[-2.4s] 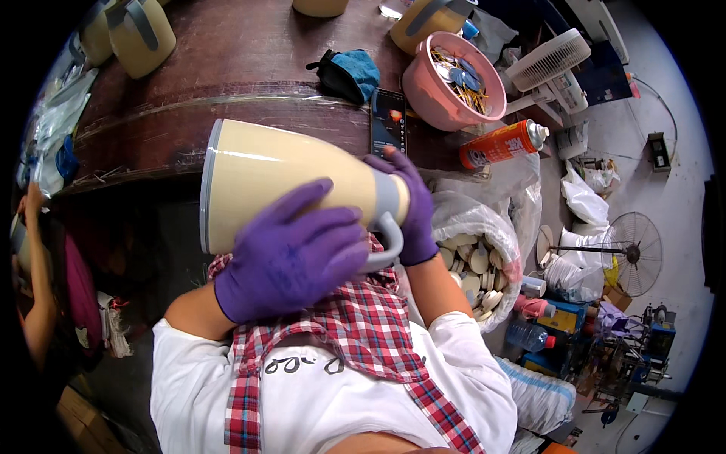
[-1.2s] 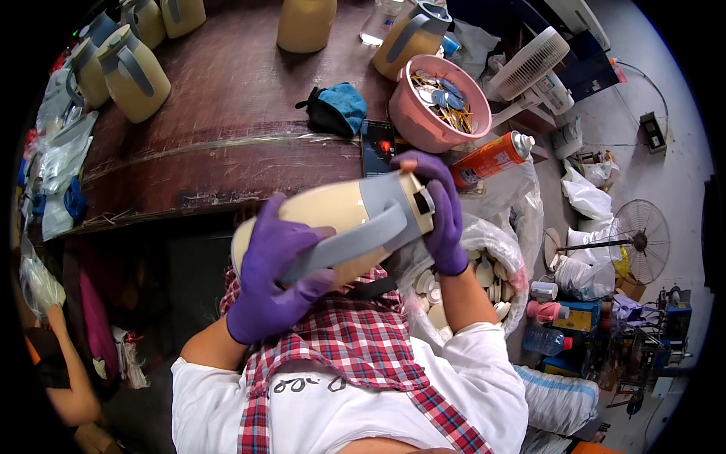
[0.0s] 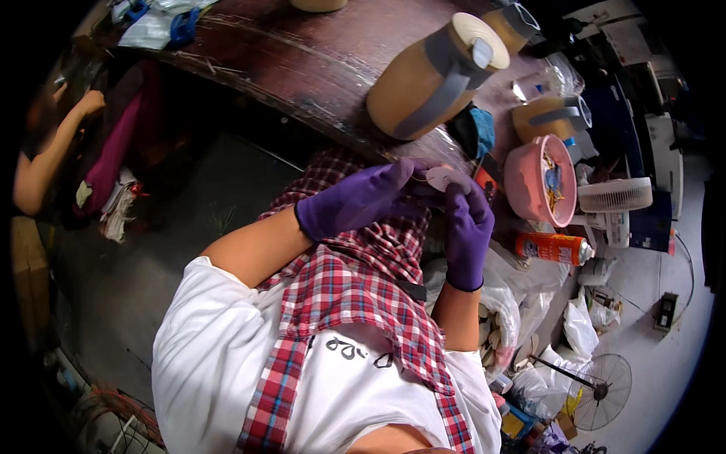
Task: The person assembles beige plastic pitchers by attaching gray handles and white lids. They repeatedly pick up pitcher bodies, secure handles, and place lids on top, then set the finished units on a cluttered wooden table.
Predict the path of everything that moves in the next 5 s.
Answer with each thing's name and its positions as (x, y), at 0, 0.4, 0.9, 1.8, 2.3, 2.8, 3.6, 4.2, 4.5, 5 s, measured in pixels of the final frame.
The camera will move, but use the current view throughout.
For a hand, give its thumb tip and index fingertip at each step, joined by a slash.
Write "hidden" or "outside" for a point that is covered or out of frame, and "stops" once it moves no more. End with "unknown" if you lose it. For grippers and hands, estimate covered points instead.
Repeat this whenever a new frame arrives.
beige pitcher with gray handle: (429, 79) (429, 79) (429, 79) (453, 117) (419, 123) (430, 106) outside outside stops
beige pitcher with gray handle: (506, 30) (506, 30) (506, 30) (506, 30) (506, 30) (506, 30) (506, 30) (506, 30) (511, 43) (446, 88)
round cream lid with gray lever: (480, 42) (480, 42) (480, 42) (481, 52) (455, 38) (465, 43) outside outside stops
round hang tag with gold string: (440, 177) (421, 151) (461, 97) (414, 81) (361, 31) hidden hidden hidden hidden hidden
left hand: (412, 169)/(442, 171) (352, 119)/(369, 122) (390, 53)/(424, 36) (392, 87)/(430, 76) (352, 17)/outside (313, 115)/(315, 91) (358, 13)/(344, 10) (418, 59)/(423, 39) (504, 15)/(510, 5) (442, 42)/(451, 33)
right hand: (455, 188)/(448, 171) (431, 153)/(427, 143) (467, 110)/(483, 91) (467, 83)/(475, 46) (422, 74)/(420, 47) (442, 89)/(462, 52) (380, 227)/(372, 215) (377, 224)/(368, 211) (381, 219)/(373, 205) (442, 307)/(454, 303)

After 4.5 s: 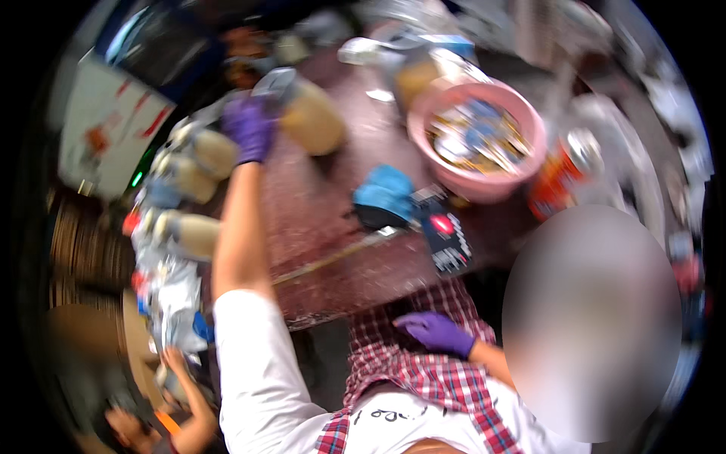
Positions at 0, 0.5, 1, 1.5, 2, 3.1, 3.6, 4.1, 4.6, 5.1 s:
beige pitcher with gray handle: (304, 112) (298, 252) (305, 269) (329, 233) (325, 267) (362, 346) (361, 346) (349, 360) (362, 361) (364, 363)
round cream lid with gray lever: hidden hidden hidden (489, 337) (484, 357) (335, 266) stops
blue cloth with black trim: (383, 197) (383, 197) (383, 197) (383, 197) (383, 197) (375, 198) (399, 274) (376, 301) (343, 304) (338, 301)
left hand: (272, 112)/(262, 102) (262, 244)/(252, 241) (296, 254)/(289, 249) (264, 249)/(276, 230) (260, 288)/(282, 279) (295, 346)/(316, 334) (295, 339)/(315, 315) (282, 351)/(305, 324) (306, 353)/(330, 329) (307, 364)/(328, 336)
right hand: (408, 330)/(397, 325) (545, 308)/(553, 291) (533, 312)/(547, 288) (487, 348)/(507, 313) (479, 363)/(477, 338) (390, 205)/(379, 187) (419, 276)/(404, 259) (389, 322)/(374, 300) (357, 292)/(346, 285) (348, 304)/(340, 290)

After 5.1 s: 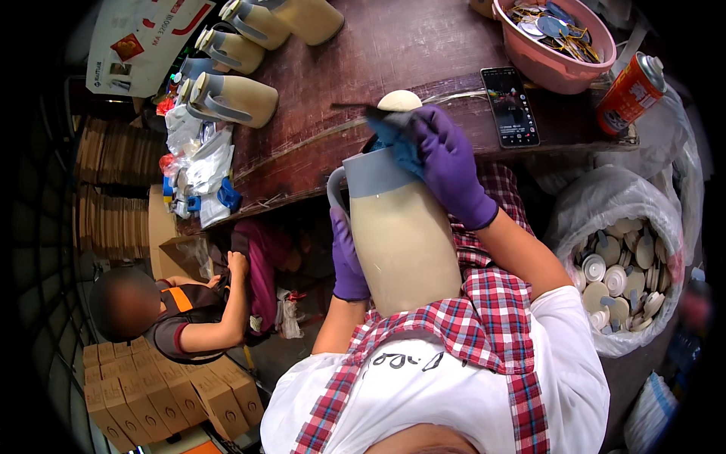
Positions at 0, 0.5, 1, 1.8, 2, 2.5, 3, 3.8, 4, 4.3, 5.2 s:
beige pitcher with gray handle: (400, 233) (396, 229) (368, 190) (405, 252) (412, 257) (414, 256) (397, 259) (381, 234) (375, 244) (398, 218) (408, 216)
round cream lid with gray lever: (399, 102) (399, 102) (399, 102) (399, 102) (399, 102) (399, 102) (399, 102) (406, 159) (399, 200) (457, 170) (468, 159)
blue cloth with black trim: (397, 136) (423, 124) (466, 129) (499, 216) (487, 240) (499, 252) (433, 72) (416, 59) stops
left hand: (338, 215)/(371, 187) (363, 222)/(363, 200) (309, 241)/(298, 211) (360, 267)/(342, 257) (363, 271)/(358, 255) (366, 259)/(360, 244) (350, 257)/(341, 253) (316, 205)/(338, 206) (328, 187)/(353, 197) (380, 204)/(370, 195) (401, 216)/(381, 201)
right hand: (408, 142)/(402, 124) (420, 144)/(411, 129) (458, 157)/(456, 124) (502, 222)/(486, 213) (480, 250)/(468, 214) (507, 264)/(493, 219) (444, 69)/(435, 33) (415, 159)/(378, 115) (433, 243)/(381, 173) (467, 165)/(433, 132) (468, 150)/(444, 121)

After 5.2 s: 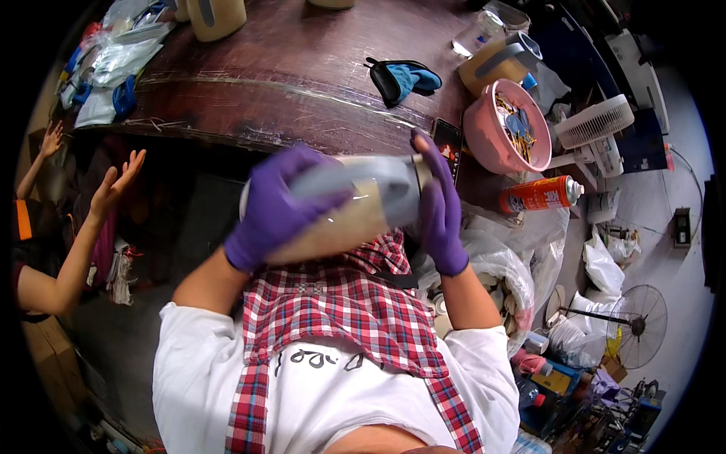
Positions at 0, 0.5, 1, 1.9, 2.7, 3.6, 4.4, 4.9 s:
beige pitcher with gray handle: (340, 207) (348, 228) (390, 136) (312, 54) (312, 54) (292, 69) (216, 7) (216, 7)
beige pitcher with gray handle: (331, 5) (331, 5) (331, 5) (331, 5) (331, 5) (331, 5) (331, 5) outside
round cream lid with gray lever: (423, 182) (437, 233) (468, 105) outside outside (303, 0) outside outside
round hang tag with gold string: hidden hidden hidden (446, 118) (333, 106) (233, 33) hidden hidden
left hand: (350, 203)/(335, 180) (331, 188)/(328, 181) (346, 182)/(339, 153) (366, 202)/(352, 136) (239, 139)/(253, 131) (229, 33)/(241, 21) (236, 88)/(236, 63) outside
right hand: (431, 176)/(416, 142) (459, 214)/(423, 184) (511, 126)/(506, 113) (459, 110)/(448, 96) (342, 112)/(335, 107) (325, 55)/outside (284, 113)/(278, 82) (316, 164)/(308, 141)

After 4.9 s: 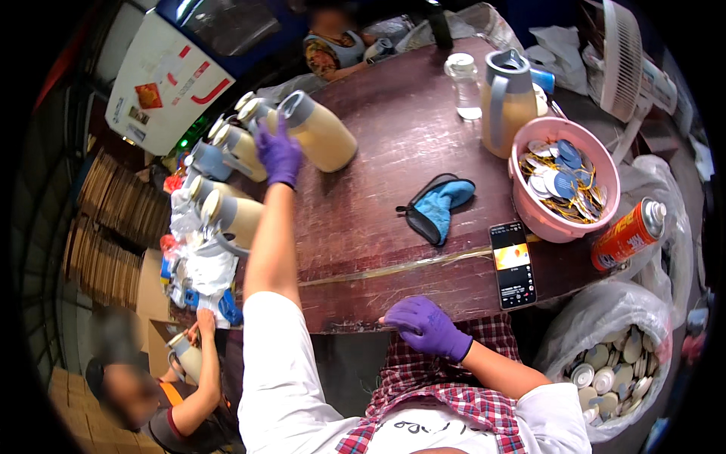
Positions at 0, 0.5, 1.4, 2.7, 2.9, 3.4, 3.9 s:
beige pitcher with gray handle: (319, 133) (323, 195) (370, 252) (436, 379) (441, 378) (439, 385) (444, 370)
round cream lid with gray lever: hidden hidden (599, 378) (489, 384) (493, 382) (488, 404) (510, 382)
left hand: (298, 138)/(285, 116) (286, 183)/(278, 170) (342, 277)/(333, 258) (394, 354)/(408, 344) (401, 354)/(413, 345) (407, 347)/(427, 343) (426, 366)/(423, 341)
right hand: (402, 331)/(385, 319) (486, 364)/(478, 357) (573, 376)/(587, 361) (495, 404)/(490, 365) (490, 406)/(492, 355) (482, 427)/(480, 386) (502, 385)/(502, 358)

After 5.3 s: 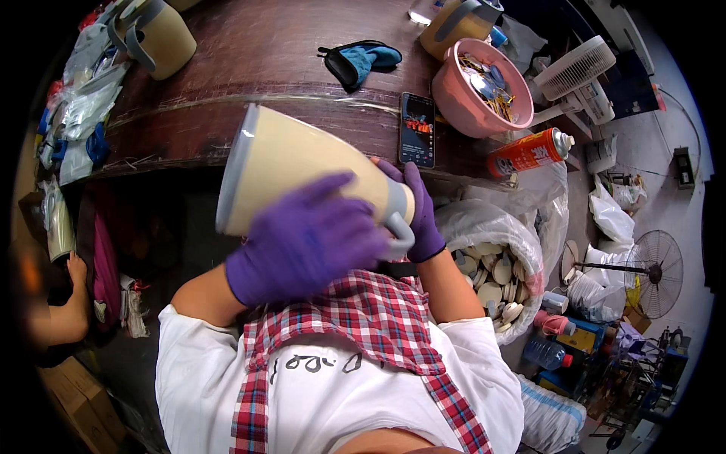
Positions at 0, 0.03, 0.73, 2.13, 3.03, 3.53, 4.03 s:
beige pitcher with gray handle: (309, 173) (305, 171) (333, 217) (292, 56) stops
round cream lid with gray lever: (406, 204) (405, 204) (416, 196) (283, 4) outside stops
round hang tag with gold string: hidden hidden hidden (490, 76) (368, 121) (327, 118) (327, 152)
left hand: (365, 260)/(373, 238) (353, 247)/(358, 218) (310, 200)/(305, 171) (289, 125)/(275, 100) (316, 142)/(357, 132) (258, 158)/(274, 149) (298, 164)/(321, 157)
right hand: (413, 166)/(379, 160) (418, 166)/(384, 155) (420, 190)/(400, 166) (493, 81)/(494, 81) (386, 123)/(368, 121) (343, 116)/(333, 118) (338, 144)/(328, 147)

